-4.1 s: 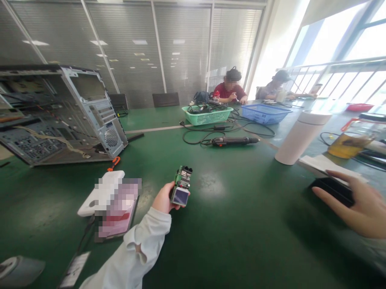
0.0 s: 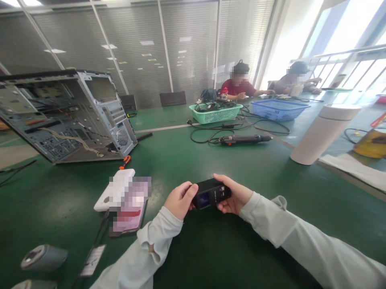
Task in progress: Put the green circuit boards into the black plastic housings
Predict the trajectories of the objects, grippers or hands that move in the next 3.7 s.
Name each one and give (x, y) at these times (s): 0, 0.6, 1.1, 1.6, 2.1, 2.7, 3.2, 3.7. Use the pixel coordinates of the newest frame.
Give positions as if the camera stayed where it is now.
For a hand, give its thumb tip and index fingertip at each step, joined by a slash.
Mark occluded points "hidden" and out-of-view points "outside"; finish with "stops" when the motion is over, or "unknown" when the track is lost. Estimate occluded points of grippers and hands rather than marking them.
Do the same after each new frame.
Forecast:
green circuit board with small screen: (201, 180) (206, 184) (210, 182) (198, 186) (182, 173) (182, 173) (184, 173) (184, 177)
black plastic housing: (211, 193) (211, 188) (217, 189) (215, 203) (217, 178) (237, 181) (306, 191) (359, 199)
left hand: (198, 183)/(194, 196) (203, 193)/(196, 187) (203, 189)/(196, 188) (186, 177)/(186, 183) (171, 170)/(179, 176) (176, 170)/(180, 175) (176, 173)/(182, 177) (172, 173)/(185, 177)
right hand: (211, 176)/(210, 192) (209, 186)/(210, 173) (213, 184)/(214, 175) (206, 194)/(208, 187) (221, 170)/(215, 177) (229, 180)/(232, 181) unknown

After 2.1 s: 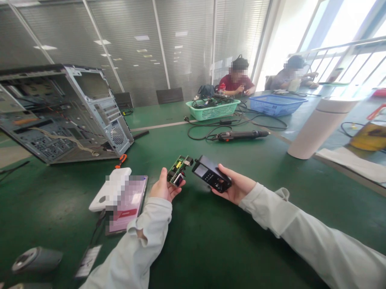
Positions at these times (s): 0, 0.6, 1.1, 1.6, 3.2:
green circuit board with small screen: (179, 171) (179, 171) (181, 171) (181, 175) (213, 178)
black plastic housing: (212, 174) (230, 177) (296, 185) (356, 191) (356, 191)
left hand: (167, 168)/(176, 173) (172, 168)/(177, 172) (173, 171)/(178, 174) (168, 171)/(181, 175) (177, 171)/(189, 173)
right hand: (217, 166)/(212, 173) (226, 176)/(229, 177) unknown

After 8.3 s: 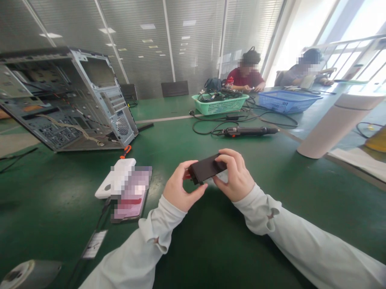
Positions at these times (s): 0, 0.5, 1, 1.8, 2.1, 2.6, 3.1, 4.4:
green circuit board with small screen: (207, 174) (205, 176) (203, 177) (208, 174) (208, 174) (207, 179) (210, 179) (205, 186)
black plastic housing: (207, 169) (218, 177) (204, 180) (208, 178) (209, 180) (209, 180) (211, 182) (213, 201)
left hand: (205, 184)/(198, 163) (209, 193)/(224, 188) (194, 169)/(189, 162) (195, 175)/(196, 172) (199, 176)/(195, 176) (202, 179)/(196, 178) (203, 182)/(197, 178) (204, 182)/(203, 189)
right hand: (219, 174)/(216, 162) (222, 172)/(225, 161) (204, 182)/(207, 169) (210, 182)/(209, 170) (211, 179)/(210, 170) (209, 177)/(210, 176) (207, 187)/(211, 178) (208, 187)/(204, 184)

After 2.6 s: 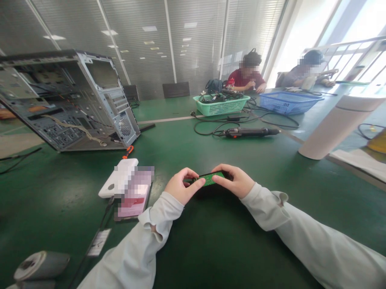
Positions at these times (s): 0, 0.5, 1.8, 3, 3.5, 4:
green circuit board with small screen: (209, 179) (211, 179) (207, 185) (178, 165) stops
black plastic housing: (211, 180) (213, 182) (215, 201) (218, 169) (214, 169) (208, 172)
left hand: (204, 179)/(198, 178) (205, 182)/(199, 178) (206, 182)/(205, 189) (171, 163)/(181, 165) stops
right hand: (211, 177)/(212, 176) (209, 187)/(213, 178) (210, 187)/(206, 184) (220, 170)/(206, 177) (218, 166)/(204, 172) (212, 184)/(210, 166)

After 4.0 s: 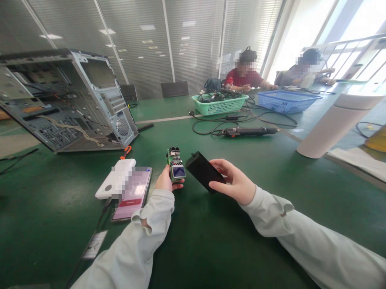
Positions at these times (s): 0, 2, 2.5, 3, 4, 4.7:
green circuit board with small screen: (176, 164) (176, 164) (177, 165) (182, 166) (195, 171) (196, 171)
black plastic housing: (206, 172) hidden hidden (375, 194) stops
left hand: (169, 165)/(180, 166) (169, 163)/(180, 165) (170, 162)/(181, 166) (171, 162)/(193, 170) (179, 164)/(197, 177) (183, 165)/(189, 168)

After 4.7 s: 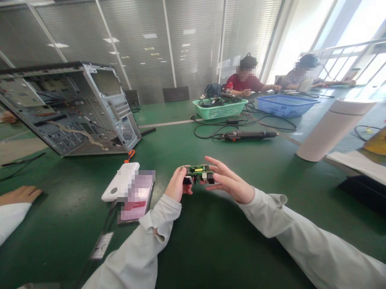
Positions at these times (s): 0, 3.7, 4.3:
green circuit board with small screen: (198, 174) (340, 178) (203, 178)
black plastic housing: (366, 194) (339, 183) (204, 180)
left hand: (186, 168)/(192, 171) (188, 183)/(194, 171) (196, 176)/(193, 171)
right hand: (212, 175)/(205, 158) (332, 190)/(341, 178) (208, 186)/(206, 172)

